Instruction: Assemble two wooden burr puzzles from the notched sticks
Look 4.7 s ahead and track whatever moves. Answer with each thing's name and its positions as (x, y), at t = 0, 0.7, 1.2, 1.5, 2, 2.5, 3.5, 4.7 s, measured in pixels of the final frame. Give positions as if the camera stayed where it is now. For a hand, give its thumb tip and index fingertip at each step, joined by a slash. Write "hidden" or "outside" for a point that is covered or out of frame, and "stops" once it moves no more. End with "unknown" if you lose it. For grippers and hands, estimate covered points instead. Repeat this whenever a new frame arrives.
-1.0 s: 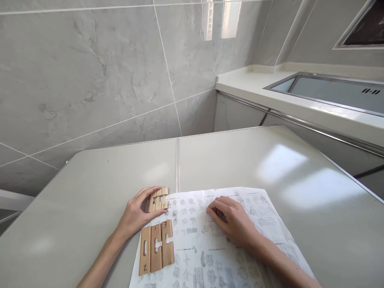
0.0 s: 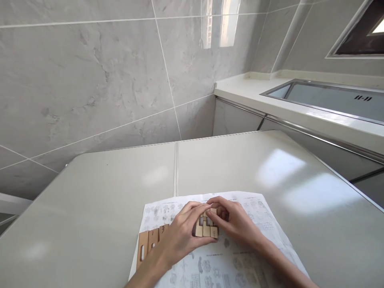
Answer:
light wooden notched stick: (199, 225) (201, 221) (196, 214) (198, 217) (198, 219) (199, 220) (191, 215) (204, 236)
light wooden notched stick: (206, 224) (205, 221) (205, 221) (205, 221) (205, 221) (205, 221) (209, 215) (207, 227)
light wooden notched stick: (214, 224) (216, 208) (221, 201) (207, 209) (198, 214) (198, 212) (190, 207) (201, 224)
left hand: (215, 243)/(214, 207) (211, 248)/(207, 206) (206, 234)/(196, 201) (210, 235)/(200, 202) (210, 237)/(199, 203) (211, 240)/(200, 204) (204, 232)/(191, 199) (219, 264)/(211, 215)
right hand: (207, 210)/(206, 209) (218, 192)/(214, 196) (229, 191)/(223, 198) (215, 204)/(213, 209) (206, 219)/(205, 213) (206, 216)/(206, 211) (212, 233)/(203, 207) (212, 238)/(198, 228)

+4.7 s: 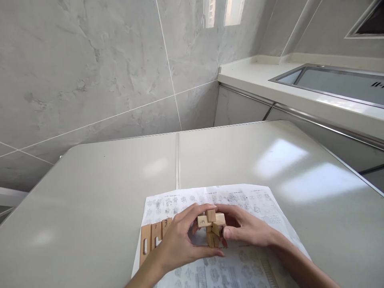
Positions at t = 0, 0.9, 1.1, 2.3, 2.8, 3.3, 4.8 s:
light wooden notched stick: (211, 233) (208, 221) (209, 221) (250, 189) (253, 187) stops
light wooden notched stick: (217, 225) (213, 221) (214, 224) (250, 188) (253, 188) stops
light wooden notched stick: (208, 220) (203, 220) (205, 221) (251, 187) (255, 187) stops
flat slotted wooden piece marked 2: (145, 245) (145, 245) (145, 245) (145, 245) (145, 245) (147, 254) (194, 228)
flat notched wooden piece marked 1: (157, 238) (157, 238) (157, 238) (157, 238) (157, 238) (156, 251) (204, 228)
flat notched wooden piece marked 3: (167, 226) (167, 226) (167, 226) (167, 226) (167, 226) (169, 243) (215, 223)
left hand: (226, 260)/(216, 208) (222, 242)/(212, 203) (223, 245)/(215, 202) (214, 231)/(216, 220) (210, 232)/(214, 223) (170, 267)/(161, 224) (215, 260)/(209, 202)
right hand: (221, 235)/(203, 223) (214, 214)/(218, 227) (215, 214)/(224, 233) (249, 190)/(249, 196) (257, 193)/(257, 191) (221, 211)/(226, 228) (218, 241)/(218, 226)

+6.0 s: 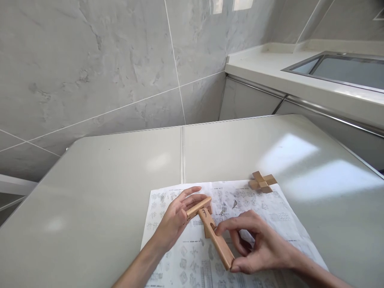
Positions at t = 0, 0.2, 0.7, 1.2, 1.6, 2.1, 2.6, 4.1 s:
flat slotted wooden piece marked 2: (199, 207) (200, 211) (203, 219) (201, 217) (213, 228) (215, 233) (214, 233) (216, 207)
flat notched wooden piece marked 1: (207, 226) (207, 226) (207, 226) (207, 226) (207, 226) hidden hidden (177, 188)
flat notched wooden piece marked 3: (217, 238) (216, 244) (213, 237) (214, 228) (210, 225) (209, 227) (208, 228) (212, 206)
left hand: (185, 212)/(202, 189) (187, 215)/(205, 191) (191, 238)/(207, 196) (193, 250)/(199, 192) (222, 285)/(210, 201) (225, 274)/(211, 204) (225, 275)/(211, 203) (187, 198)/(167, 170)
right hand: (227, 276)/(214, 243) (228, 285)/(213, 247) (227, 274)/(216, 237) (235, 240)/(226, 234) (227, 235)/(221, 231) (223, 232)/(224, 232) (224, 233)/(223, 232) (227, 208)/(224, 203)

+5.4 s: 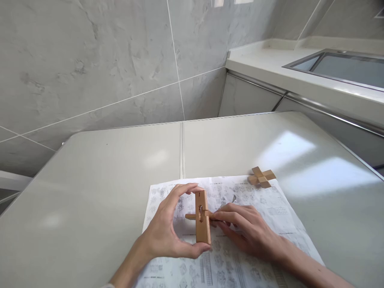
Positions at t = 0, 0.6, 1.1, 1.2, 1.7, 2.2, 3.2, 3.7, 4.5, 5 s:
flat slotted wooden piece marked 2: (202, 214) (206, 220) (208, 213) (207, 212) (209, 213) (210, 213) (218, 198) (219, 197) (217, 201) (218, 203)
flat notched wooden piece marked 1: (203, 218) (208, 225) (210, 219) (209, 218) (210, 218) (210, 219) (220, 199) (221, 199) (219, 206) (220, 208)
flat notched wooden piece marked 3: (206, 217) (205, 220) (205, 216) (205, 215) (206, 216) (206, 215) (211, 198) (211, 196) (210, 197) (212, 200)
left hand: (208, 249)/(198, 187) (207, 253)/(209, 195) (218, 249)/(207, 190) (217, 248)/(205, 189) (217, 247)/(209, 193) (219, 248)/(211, 196) (215, 219)/(212, 196) (217, 217)/(219, 213) (207, 212)/(209, 214) (207, 213)/(212, 213)
right hand: (221, 222)/(212, 217) (220, 225)/(213, 224) (219, 220)/(218, 219) (219, 219)/(219, 220) (220, 218)/(219, 219) (221, 219)/(218, 219) (229, 202)/(232, 202) (229, 201)/(230, 200) (217, 210)/(220, 214) (217, 212)/(218, 234)

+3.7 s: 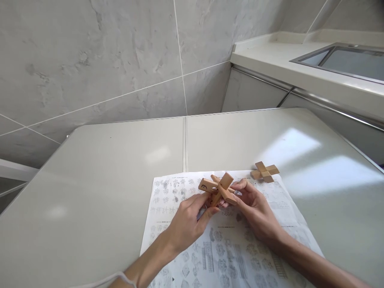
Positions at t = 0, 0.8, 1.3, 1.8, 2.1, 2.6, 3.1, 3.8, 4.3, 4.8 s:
flat slotted wooden piece marked 2: (221, 189) (219, 192) (221, 195) (222, 195) (219, 198) (215, 207) (214, 205) (216, 189) (239, 169) (243, 165)
flat notched wooden piece marked 1: (223, 191) (222, 197) (223, 199) (224, 199) (222, 204) (216, 212) (214, 210) (219, 190) (240, 169) (244, 165)
flat notched wooden piece marked 3: (214, 188) (213, 188) (214, 191) (215, 190) (214, 192) (210, 201) (211, 200) (216, 188) (238, 169) (242, 166)
left hand: (220, 208)/(221, 205) (209, 203)/(212, 205) (209, 204)/(215, 204) (210, 205)/(216, 203) (216, 213)/(209, 182) (229, 227)/(217, 186) (225, 224)/(214, 184) (209, 198)/(202, 172) (205, 191)/(205, 185) (198, 185)/(195, 196)
right hand: (232, 193)/(233, 192) (219, 201)/(222, 206) (219, 203)/(221, 224) (220, 202)/(221, 223) (219, 206)/(222, 225) (214, 218)/(221, 233) (216, 213)/(220, 233) (222, 197)/(217, 211) (243, 177)/(232, 184) (246, 171)/(236, 178)

